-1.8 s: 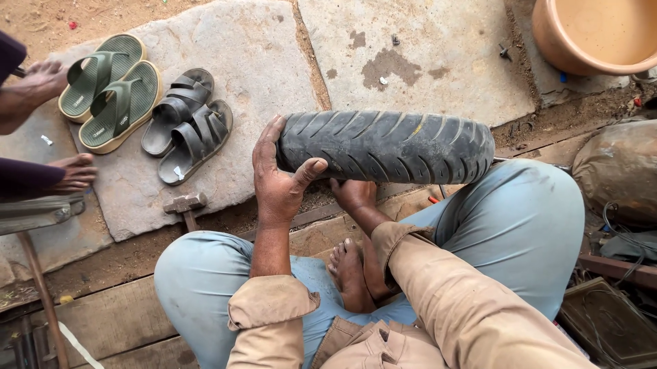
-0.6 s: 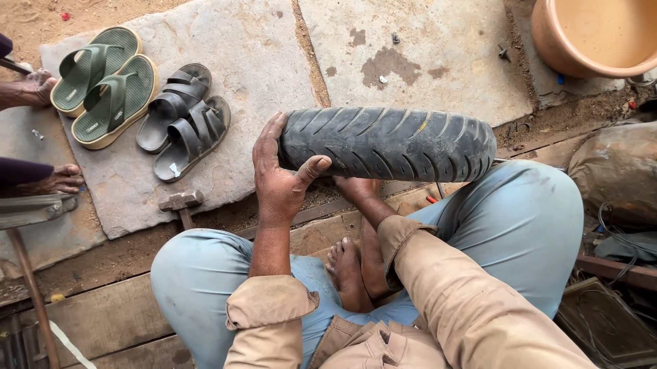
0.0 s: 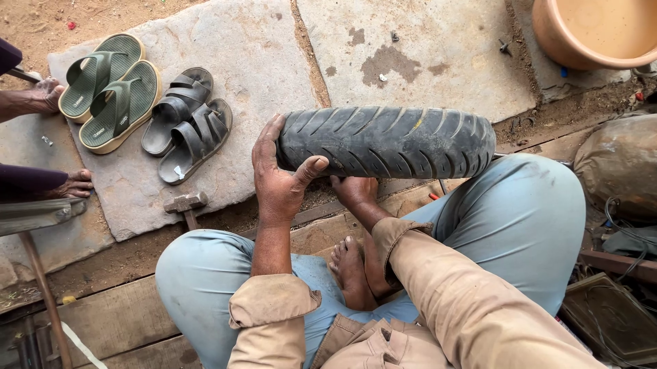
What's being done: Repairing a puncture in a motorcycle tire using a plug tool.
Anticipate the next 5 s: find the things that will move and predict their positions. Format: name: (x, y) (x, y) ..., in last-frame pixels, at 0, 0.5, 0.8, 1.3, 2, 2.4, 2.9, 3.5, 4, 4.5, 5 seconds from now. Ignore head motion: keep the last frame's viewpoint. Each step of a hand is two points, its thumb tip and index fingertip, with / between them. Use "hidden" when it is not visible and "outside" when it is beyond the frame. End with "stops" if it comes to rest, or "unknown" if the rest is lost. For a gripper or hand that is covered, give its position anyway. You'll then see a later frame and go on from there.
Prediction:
black motorcycle tire: (386, 142) (386, 141) (386, 143) (386, 140) (386, 140) (388, 139) (390, 137) (398, 128) (398, 126) (399, 129) (400, 132)
black T-handle plug tool: (340, 179) (342, 178) (338, 164) (332, 140) (324, 108) (330, 103) (336, 100) (329, 102) hidden hidden hidden
left hand: (329, 165)/(281, 120) (330, 166)/(280, 119) (331, 167)/(282, 120) (330, 163)/(281, 118) (328, 164)/(281, 116) (331, 166)/(284, 115) (333, 165)/(285, 116) (343, 172)/(300, 120) (341, 171)/(297, 121) (343, 173)/(300, 123) (346, 176)/(303, 125)
right hand: (331, 178)/(343, 168) (333, 179)/(345, 171) (333, 170)/(345, 162) (332, 164)/(342, 158) (339, 147)/(347, 144) (333, 136)/(343, 135) (327, 119)/(339, 121) (329, 125)/(342, 124) (345, 147)/(352, 144) (371, 177)/(372, 170) (349, 161)/(347, 150)

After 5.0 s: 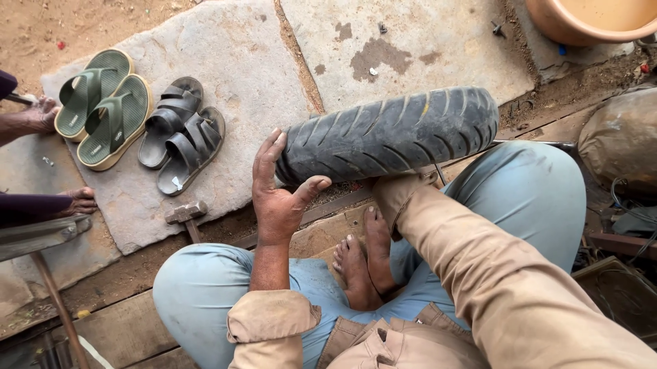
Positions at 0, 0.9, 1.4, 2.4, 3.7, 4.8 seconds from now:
black motorcycle tire: (386, 135) (378, 136) (382, 137) (382, 152) stops
left hand: (334, 185)/(287, 136) (309, 181)/(271, 133) (308, 182)/(275, 131) stops
right hand: (341, 164)/(340, 152) (328, 178)/(332, 180) (327, 189)/(334, 185) (345, 172)/(352, 160) (335, 179)/(343, 170) (333, 182)/(348, 187)

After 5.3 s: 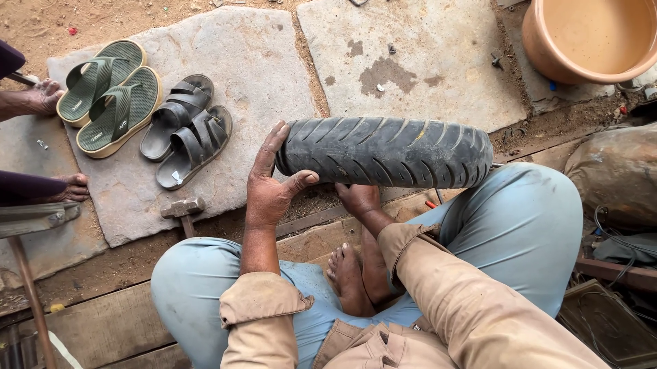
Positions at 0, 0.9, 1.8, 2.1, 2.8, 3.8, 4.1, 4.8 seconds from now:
black T-handle plug tool: (346, 186) (338, 191) (342, 187) (340, 187) (343, 186) (346, 187) (350, 187) (410, 199)
left hand: (318, 183)/(287, 129) (320, 182)/(288, 129) (319, 183)/(289, 130) (319, 182)/(289, 129) (319, 183)/(288, 129) (316, 183)/(286, 130) (315, 182)/(285, 129) (303, 153)/(280, 125)
right hand: (335, 181)/(343, 174) (332, 185)/(341, 182) (332, 184)/(348, 193) (331, 183)/(348, 197) (334, 183)/(344, 178) (335, 184)/(350, 191) (350, 175)/(352, 180) (390, 212)/(378, 190)

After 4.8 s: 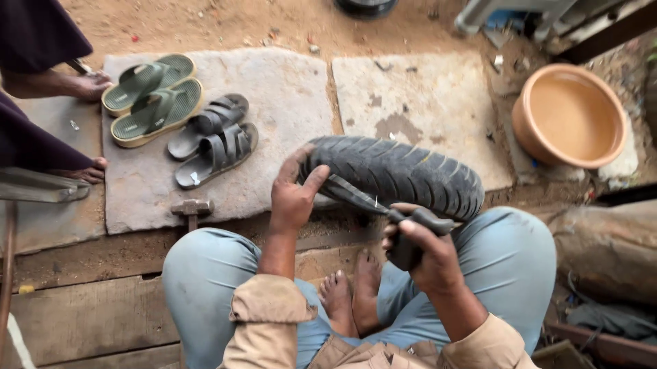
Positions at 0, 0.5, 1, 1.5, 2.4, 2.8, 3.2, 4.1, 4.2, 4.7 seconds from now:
black motorcycle tire: (392, 178) (368, 191) (375, 191) (397, 185) (401, 171) (403, 171) (401, 170) stops
black T-handle plug tool: (419, 222) (411, 219) (413, 210) (372, 239) (351, 220) (354, 210) (352, 220) (348, 223) (348, 223) (350, 211)
left hand: (330, 174)/(312, 150) (349, 170)/(350, 154) (345, 141)/(353, 148) (349, 136)/(335, 123) (334, 139)/(335, 130) (337, 137)/(339, 128) (333, 134)/(335, 126) (332, 135)/(336, 126) (331, 133)/(336, 125) (326, 128)/(331, 123)
right hand: (401, 231)/(390, 213) (415, 214)/(399, 196) (411, 207)/(397, 190) (371, 255)/(370, 229) (350, 201)/(350, 201) (342, 208)/(345, 217) (349, 205)/(352, 207) (353, 205)/(344, 206) (357, 202)/(348, 204) (341, 211)/(347, 209)

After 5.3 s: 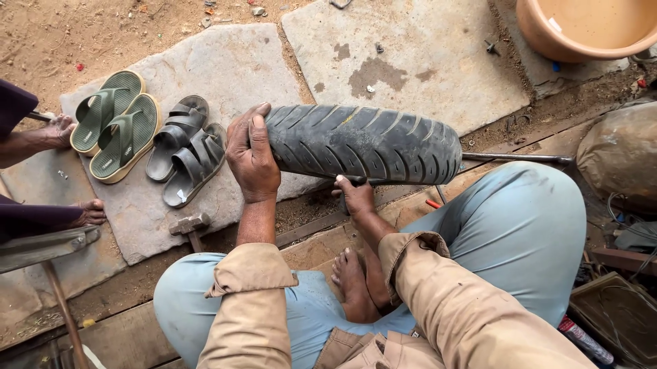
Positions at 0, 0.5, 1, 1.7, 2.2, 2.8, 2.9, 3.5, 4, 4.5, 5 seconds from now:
black T-handle plug tool: (347, 193) (337, 184) (337, 183) (337, 183) (338, 179) (335, 182) (335, 180) (335, 182) (342, 180) (335, 172) (387, 156)
left hand: (256, 118)/(267, 108) (253, 122)/(263, 111) (255, 121)/(264, 109) (257, 122)/(264, 111) (253, 128)/(260, 115) (253, 127)/(263, 115) (255, 126)/(263, 114) (259, 126)/(267, 115) (258, 128)/(266, 116) (245, 121)/(249, 113) (255, 112)/(263, 103)
right hand: (339, 177)/(340, 178) (330, 184)/(336, 181) (328, 184)/(337, 181) (327, 186)/(335, 173) (330, 183)/(338, 178) (327, 184)/(337, 181) (327, 184)/(337, 178) (326, 185)/(334, 175) (331, 181)/(342, 173) (325, 178)/(332, 162) (378, 154)/(365, 131)

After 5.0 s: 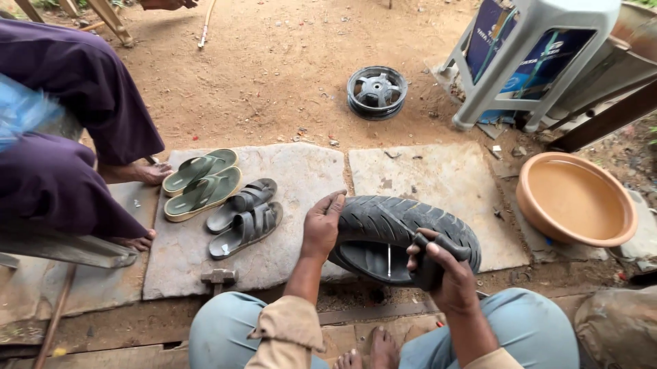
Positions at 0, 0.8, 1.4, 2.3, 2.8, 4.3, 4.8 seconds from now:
black motorcycle tire: (402, 241) (404, 239) (391, 239) (411, 224) (411, 225) stops
black T-handle plug tool: (434, 252) (440, 253) (401, 272) (382, 270) (372, 269) stops
left hand: (344, 196)/(347, 193) (351, 172)/(354, 182) (359, 201)/(352, 201) (351, 206)/(351, 201) stops
right hand: (429, 248)/(418, 231) (443, 251)/(428, 233) (388, 280)/(393, 278) (370, 269)/(373, 270) (364, 271)/(366, 270) (363, 274)/(370, 271) (363, 274)/(371, 273)

